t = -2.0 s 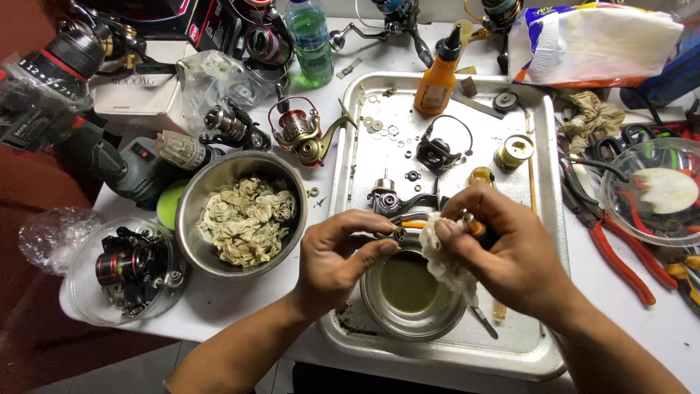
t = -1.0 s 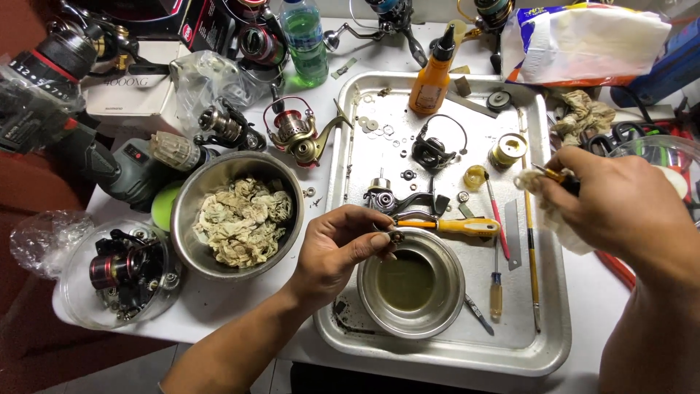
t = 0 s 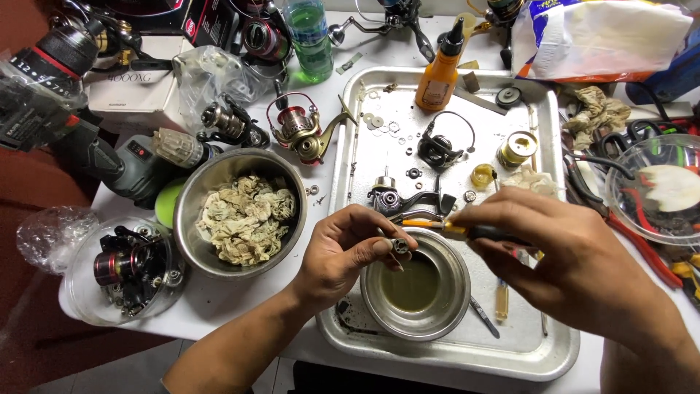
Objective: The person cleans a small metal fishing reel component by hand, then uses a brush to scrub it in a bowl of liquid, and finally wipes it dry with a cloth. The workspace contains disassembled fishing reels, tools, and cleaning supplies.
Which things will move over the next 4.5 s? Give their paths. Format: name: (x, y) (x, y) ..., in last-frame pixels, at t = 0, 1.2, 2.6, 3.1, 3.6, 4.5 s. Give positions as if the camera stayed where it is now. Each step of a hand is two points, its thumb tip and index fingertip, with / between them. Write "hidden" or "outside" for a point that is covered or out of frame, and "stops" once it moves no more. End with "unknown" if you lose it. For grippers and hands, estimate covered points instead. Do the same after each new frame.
small metal reel component: (399, 246) (397, 248) (401, 249) (402, 251) (404, 253) (401, 260)
black and orange screwdriver: (479, 232) (447, 253) (439, 256) (439, 256) (456, 264) (453, 260)
left hand: (387, 247)/(392, 233) (390, 247)/(403, 228) (398, 247)/(412, 230) (396, 247)/(415, 232) (397, 248)/(413, 235) (399, 252)/(422, 244)
right hand: (473, 249)/(453, 224) (441, 266)/(433, 245) (455, 268)/(429, 249) (454, 270)/(431, 248) (451, 278)/(432, 257) (447, 272)/(424, 254)

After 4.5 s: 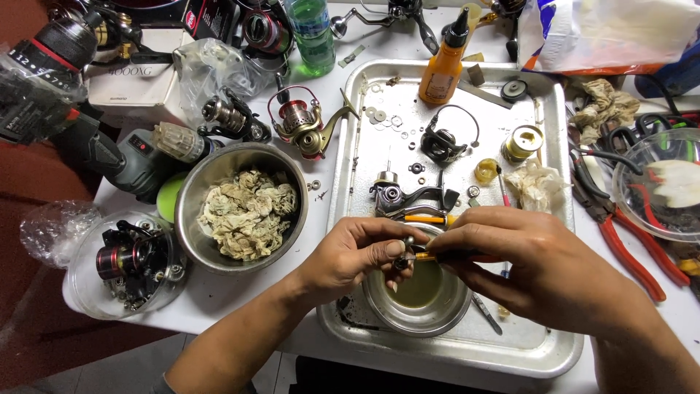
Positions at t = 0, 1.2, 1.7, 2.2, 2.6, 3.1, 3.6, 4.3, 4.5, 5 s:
small metal reel component: (404, 256) (401, 245) (397, 234) (399, 225) (402, 235) (406, 243) (404, 246) (403, 251) (405, 252) (404, 256)
black and orange screwdriver: (456, 256) (475, 224) (472, 222) (461, 236) (454, 245) (443, 250) (446, 251) (460, 248) (461, 252) (466, 253)
left hand: (401, 248)/(425, 240) (390, 236)/(392, 235) (383, 226)/(390, 222) (382, 224)/(389, 217) (390, 232)/(400, 220) (399, 241)/(418, 225) (398, 240)/(422, 229) (399, 244)/(425, 235) (400, 243)/(423, 234) (399, 250)/(428, 241)
right hand: (450, 268)/(427, 250) (461, 240)/(450, 217) (466, 228)/(452, 219) (451, 255)/(437, 230) (449, 262)/(426, 232) (446, 268)/(426, 242) (444, 267)/(420, 243) (450, 256)/(425, 244) (445, 263)/(424, 250) (450, 265)/(431, 261)

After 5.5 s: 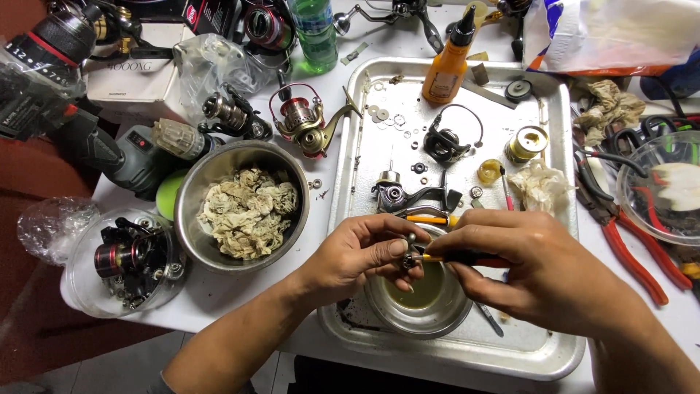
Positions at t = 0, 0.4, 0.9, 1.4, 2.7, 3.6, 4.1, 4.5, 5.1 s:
small metal reel component: (410, 255) (401, 239) (398, 238) (392, 232) (372, 200) (409, 231) (458, 197) (462, 196) (411, 232)
black and orange screwdriver: (466, 258) (469, 237) (490, 223) (486, 217) (503, 184) (458, 227) (504, 190) (507, 188) (458, 226)
left hand: (404, 248)/(424, 238) (392, 232)/(413, 221) (379, 227)/(391, 225) (374, 221)/(386, 220) (360, 205)/(365, 195) (394, 238)/(403, 217) (348, 190)/(347, 170) (350, 199)/(341, 217) (399, 238)/(405, 223)
right hand: (448, 270)/(427, 254) (455, 245)/(433, 234) (477, 233)/(460, 218) (477, 225)/(470, 208) (484, 187)/(478, 190) (423, 240)/(420, 239) (463, 197)/(466, 204) (463, 196)/(464, 201) (423, 237)/(417, 241)

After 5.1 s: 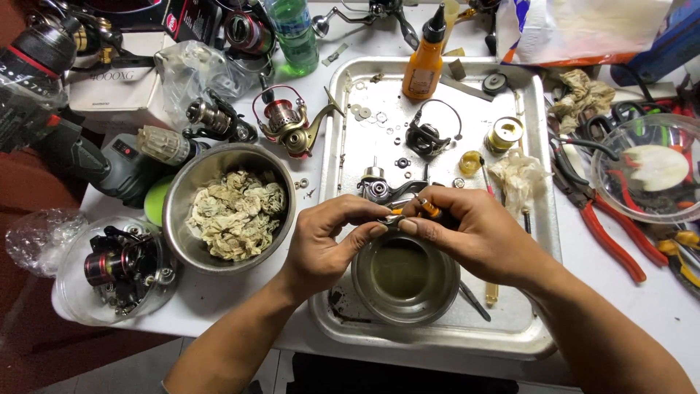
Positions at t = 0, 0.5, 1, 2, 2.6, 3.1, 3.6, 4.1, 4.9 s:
small metal reel component: (393, 222) (397, 223) (408, 237) (408, 250) (403, 258) (402, 256) stops
black and orange screwdriver: (435, 212) (516, 228) (497, 265) (497, 265) (497, 265) (497, 265) (497, 265) hidden hidden
long wooden-handled paintbrush: (527, 224) (527, 224) (552, 225) (593, 227) (525, 199) (532, 221) (512, 245) (506, 245) (507, 236)
left hand: (381, 228)/(386, 213) (383, 233)/(383, 224) (398, 252)/(399, 240) (394, 268)/(399, 253) (392, 273)/(390, 253) (391, 266)/(392, 257) (388, 264)/(388, 255) (392, 259)/(385, 258) (391, 255)/(383, 260)
right hand: (403, 226)/(399, 230) (490, 221)/(501, 188) (527, 229)/(542, 225) (585, 226)/(600, 230) (468, 251)/(464, 238) (444, 260)/(443, 252) (448, 258)/(438, 253) stops

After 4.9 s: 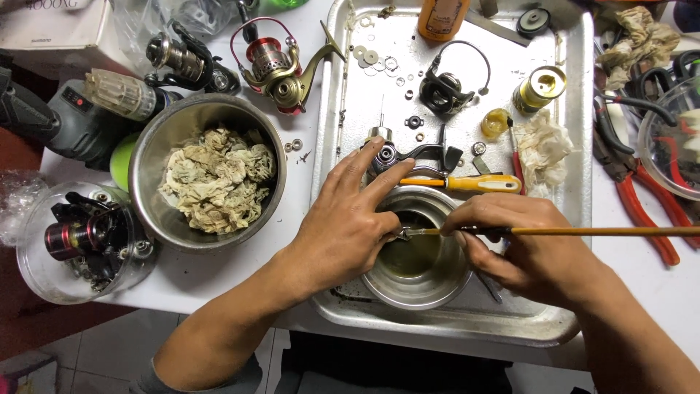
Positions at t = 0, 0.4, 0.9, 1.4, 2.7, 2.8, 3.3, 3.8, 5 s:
right hand: (464, 234)/(447, 230) (459, 232)/(446, 229) (465, 237)/(445, 231) (465, 239)/(445, 234) (456, 247)/(444, 238) (461, 240)/(449, 234) (454, 249)/(443, 240) (457, 243)/(443, 237) (455, 250)/(443, 240)

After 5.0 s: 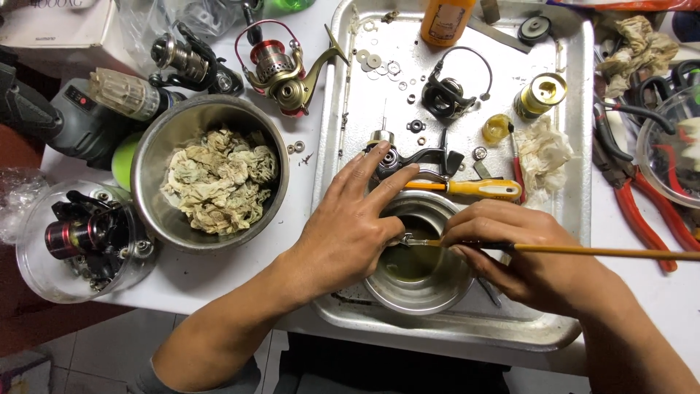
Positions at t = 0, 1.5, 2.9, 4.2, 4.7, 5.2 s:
long wooden-handled paintbrush: (560, 250) (559, 209) (562, 243) (570, 233) (572, 238) (576, 239)
left hand: (387, 230)/(389, 238) (388, 229)/(387, 239) (390, 234)/(387, 242) (400, 232)/(400, 230) stops
right hand: (457, 254)/(444, 245) (461, 234)/(447, 232) (455, 252)/(442, 242) (487, 241)/(466, 238) (485, 246)/(466, 241) (487, 242)/(472, 240)

